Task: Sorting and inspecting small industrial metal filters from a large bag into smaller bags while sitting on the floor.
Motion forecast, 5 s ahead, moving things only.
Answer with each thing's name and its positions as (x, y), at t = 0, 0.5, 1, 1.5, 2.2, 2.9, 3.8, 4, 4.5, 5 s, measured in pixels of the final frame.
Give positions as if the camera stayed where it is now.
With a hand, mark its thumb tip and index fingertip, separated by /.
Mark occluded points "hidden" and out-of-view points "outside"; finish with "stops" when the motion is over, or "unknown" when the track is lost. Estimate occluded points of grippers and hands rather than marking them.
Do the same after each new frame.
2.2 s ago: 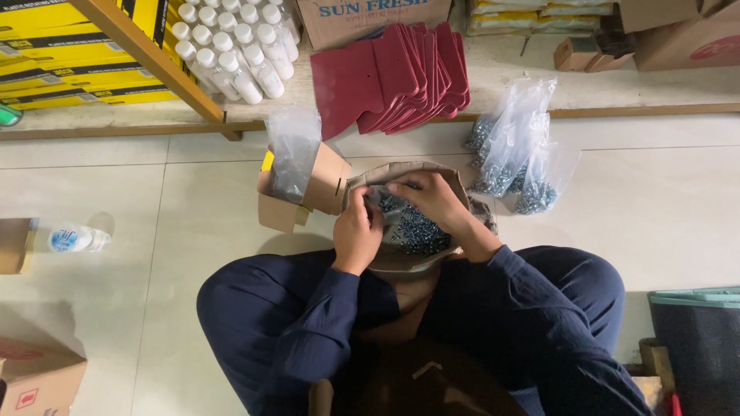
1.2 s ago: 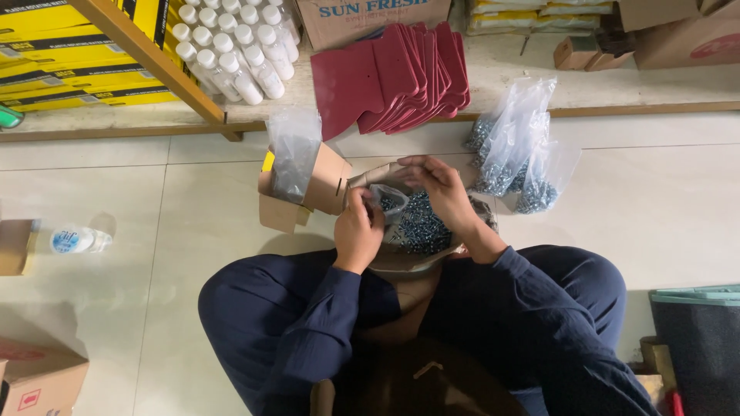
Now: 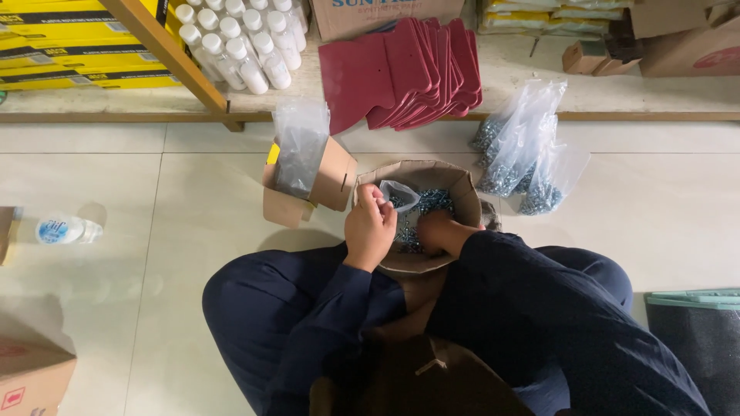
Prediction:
handful of small metal filters: hidden hidden (444, 201) (442, 207) (429, 195) (431, 196) (430, 185) (427, 187) hidden hidden
right hand: (428, 248)/(433, 238) (430, 239)/(435, 232) (439, 206)/(438, 209) (443, 195)/(432, 192) (420, 184)/(418, 176) (426, 184)/(421, 176) (435, 180)/(425, 169) (432, 176)/(423, 172) (418, 178)/(405, 168) (410, 185)/(399, 176)

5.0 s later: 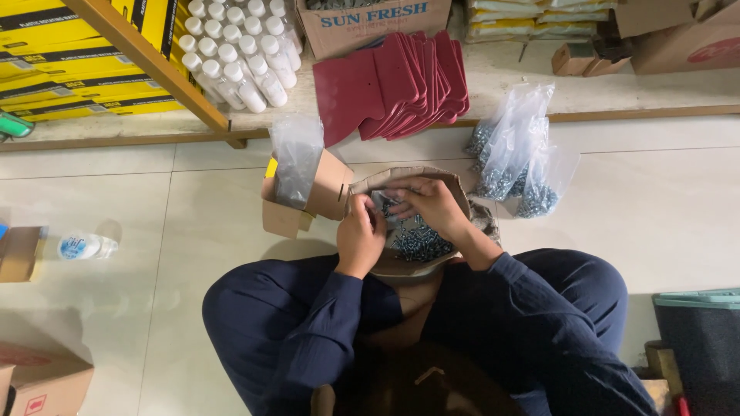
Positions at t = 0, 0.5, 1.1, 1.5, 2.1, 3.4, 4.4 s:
right hand: (400, 192)/(390, 184) (388, 197)/(381, 175) (400, 255)/(400, 253) (413, 255)/(419, 251) (437, 232)/(439, 231) (433, 214)/(422, 212) (429, 202)/(418, 193)

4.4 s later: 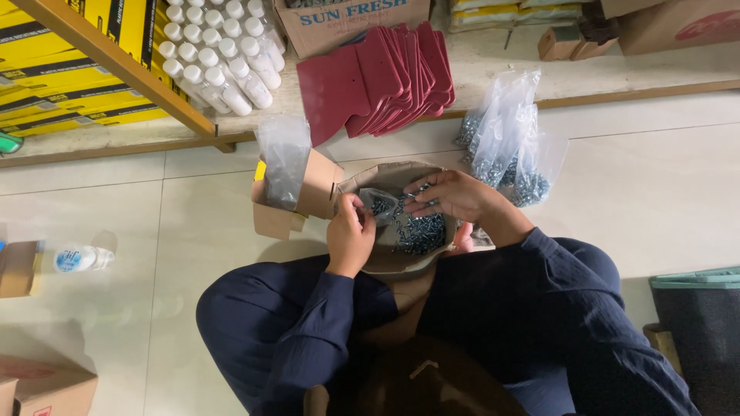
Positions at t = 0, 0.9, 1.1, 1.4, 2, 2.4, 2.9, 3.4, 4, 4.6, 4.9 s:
handful of small metal filters: (425, 194) (415, 197) (416, 200) (421, 205) (414, 194) (423, 208) (407, 204) (417, 194) stops
right hand: (419, 198)/(408, 190) (415, 183)/(391, 178) (409, 185)/(398, 181) (402, 190)/(399, 189) (411, 197)/(401, 185) (401, 194)/(408, 194) (387, 189)/(386, 188) (409, 192)/(399, 184) (397, 188)/(401, 191) (412, 188)/(401, 180) (389, 197)/(393, 192)

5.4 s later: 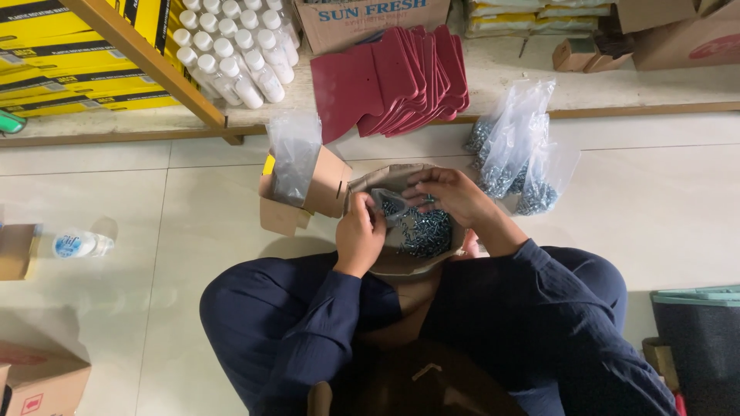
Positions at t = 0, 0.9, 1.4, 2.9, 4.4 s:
left hand: (377, 213)/(371, 206) (376, 213)/(370, 207) (376, 212)/(370, 207) (374, 211)/(366, 204) (366, 199)/(353, 196)
right hand: (419, 186)/(410, 180) (423, 186)/(411, 175) (396, 199)/(394, 188) (419, 187)/(410, 188) (426, 253)/(424, 242)

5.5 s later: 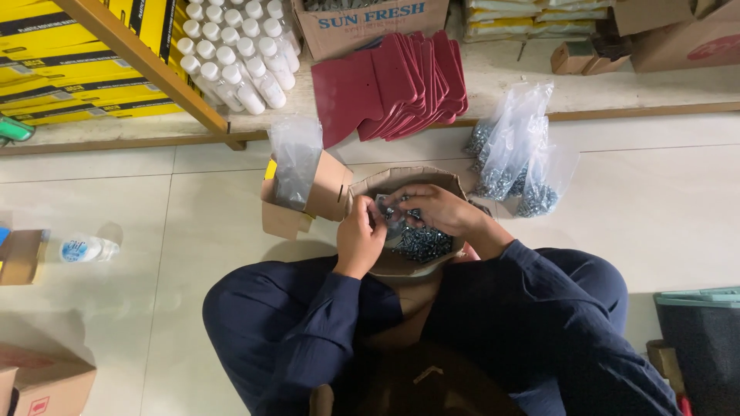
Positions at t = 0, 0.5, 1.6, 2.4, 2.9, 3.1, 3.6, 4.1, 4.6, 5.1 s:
handful of small metal filters: (412, 213) (429, 199) (417, 211) (424, 212) (425, 193) (423, 187) (413, 200) (407, 210) (420, 203) (418, 194)
right hand: (401, 202)/(387, 204) (425, 184)/(406, 188) (402, 196)/(393, 194) (404, 192)/(400, 190) (429, 195)/(415, 173) (425, 191)/(416, 174) (413, 185)/(405, 188) (399, 196)/(394, 196) (414, 186)/(404, 186) (425, 177)/(400, 176)

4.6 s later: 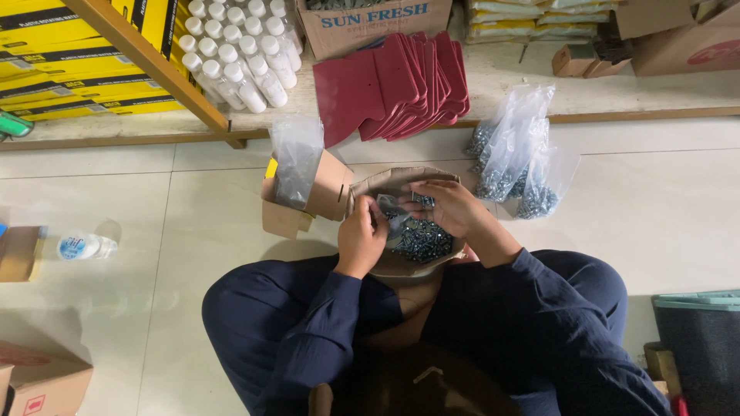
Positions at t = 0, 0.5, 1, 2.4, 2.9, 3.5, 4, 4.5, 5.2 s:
small clear plastic bag: (391, 213) (393, 215) (392, 213) (391, 215) (392, 212) (391, 215) (392, 214) (393, 219) (436, 184)
left hand: (377, 216)/(374, 212) (377, 215)/(374, 212) (378, 216)/(375, 214) (379, 218)/(375, 213) (378, 217)/(374, 212) (379, 218)/(375, 212) (379, 217)/(374, 213) (379, 222)/(376, 220) (367, 207)/(355, 209)
right hand: (416, 184)/(407, 185) (428, 176)/(402, 174) (416, 191)/(407, 187) (387, 207)/(387, 199) (419, 194)/(403, 180) (422, 190)/(400, 175) (412, 204)/(388, 183) (397, 242)/(380, 191) (463, 159)/(457, 154)

